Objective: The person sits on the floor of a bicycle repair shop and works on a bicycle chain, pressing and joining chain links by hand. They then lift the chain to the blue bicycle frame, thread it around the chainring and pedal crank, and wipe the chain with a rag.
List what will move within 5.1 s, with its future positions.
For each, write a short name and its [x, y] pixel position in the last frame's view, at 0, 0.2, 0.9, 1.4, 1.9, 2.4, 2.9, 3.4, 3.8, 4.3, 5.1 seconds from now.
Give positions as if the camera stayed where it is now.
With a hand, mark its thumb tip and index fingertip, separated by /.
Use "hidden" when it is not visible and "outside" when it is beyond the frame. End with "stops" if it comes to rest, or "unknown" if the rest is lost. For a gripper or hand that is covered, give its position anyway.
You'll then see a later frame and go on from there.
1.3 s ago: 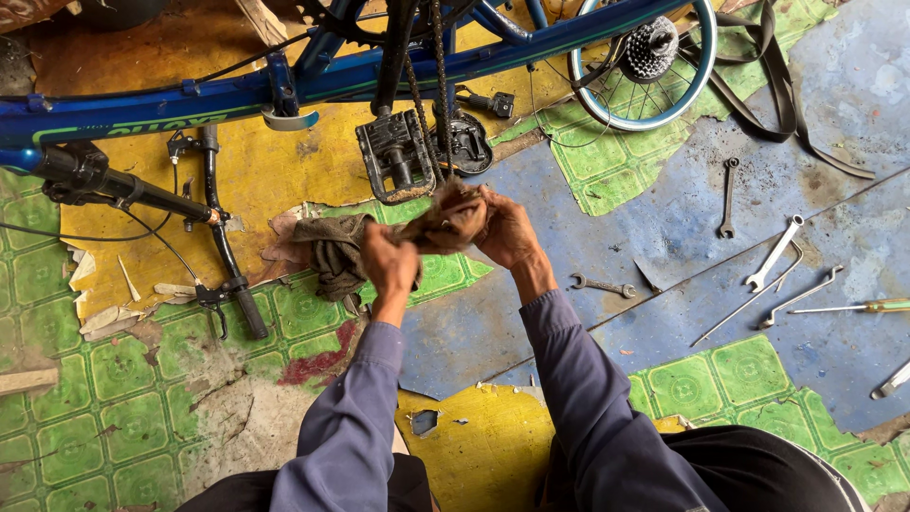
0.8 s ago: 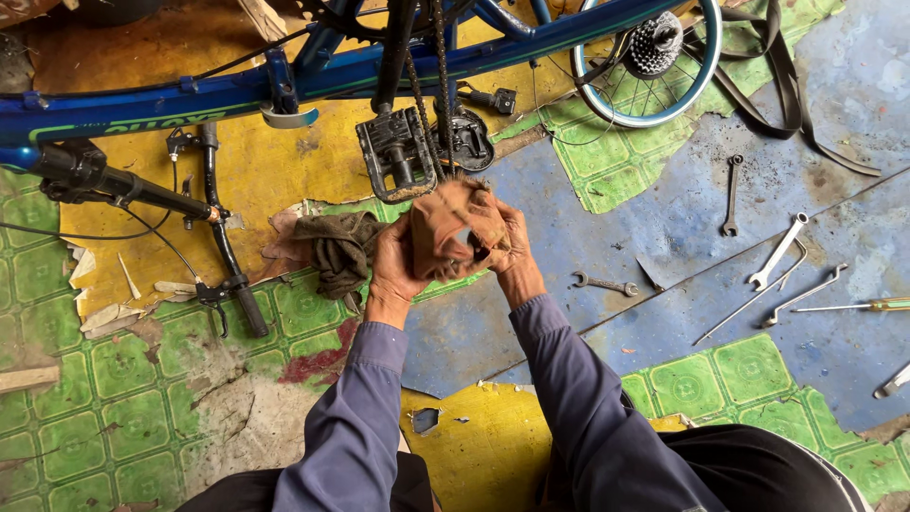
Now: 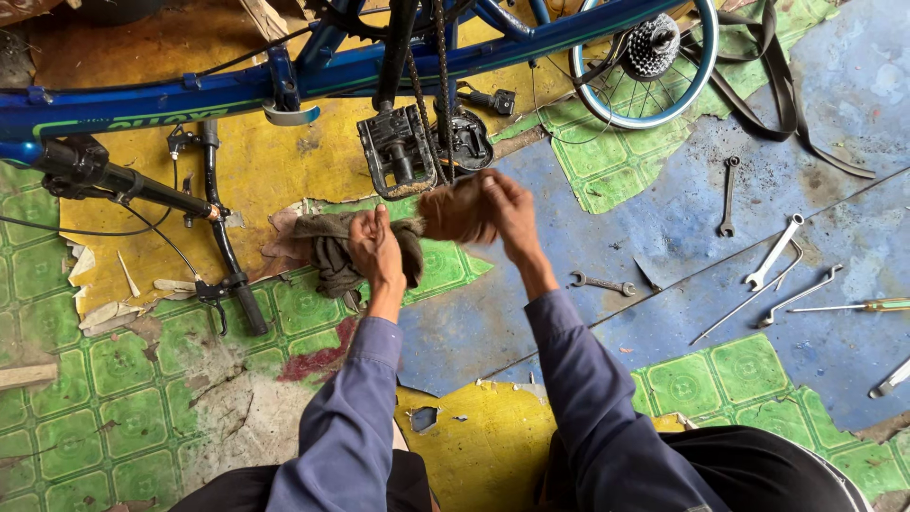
small reddish-brown rag: [456, 213] [435, 212] [378, 231] [418, 226] [455, 222] [490, 219] [478, 217] [424, 204] hidden hidden hidden
left hand: [389, 195]/[389, 201] [407, 191]/[425, 191] [359, 190]/[379, 198] [375, 194]/[400, 206] [379, 185]/[441, 191] [381, 193]/[457, 188] [458, 204]/[476, 186] [416, 190]/[438, 185] [402, 189]/[438, 183] [408, 186]/[464, 189] [452, 214]/[456, 225]
right hand: [477, 169]/[465, 167] [428, 194]/[419, 192] [401, 255]/[376, 202] [409, 279]/[387, 234] [406, 222]/[408, 198] [515, 167]/[480, 177] [488, 184]/[452, 201] [413, 199]/[407, 180] [464, 167]/[423, 166] [429, 191]/[426, 186] [454, 159]/[439, 192]

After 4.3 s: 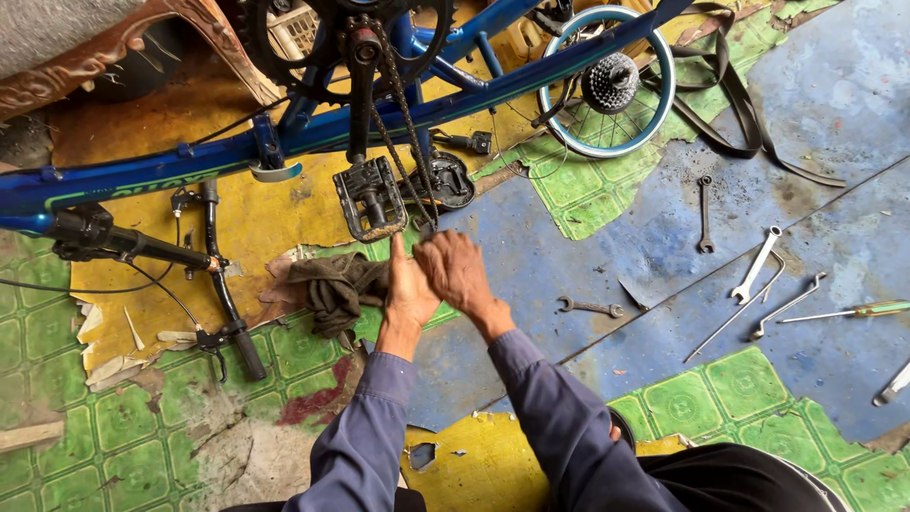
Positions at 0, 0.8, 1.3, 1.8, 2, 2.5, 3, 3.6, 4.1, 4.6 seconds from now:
small reddish-brown rag: hidden hidden hidden [431, 229] [446, 215] [446, 220] [454, 230] [437, 234] [467, 250] [495, 264]
left hand: [394, 225]/[449, 224] [439, 249]/[445, 259] [423, 224]/[452, 217] [407, 226]/[469, 220] [420, 216]/[463, 217] [436, 210]/[439, 229] [456, 232]/[453, 198] [384, 216]/[436, 210] [402, 232]/[441, 223] [501, 260]/[484, 270]
right hand: [411, 230]/[409, 225] [432, 199]/[421, 230] [422, 202]/[423, 187] [458, 203]/[414, 195] [464, 188]/[420, 182] [448, 179]/[421, 185] [451, 167]/[429, 189] [456, 182]/[430, 205] [401, 230]/[395, 215] [511, 179]/[525, 164]

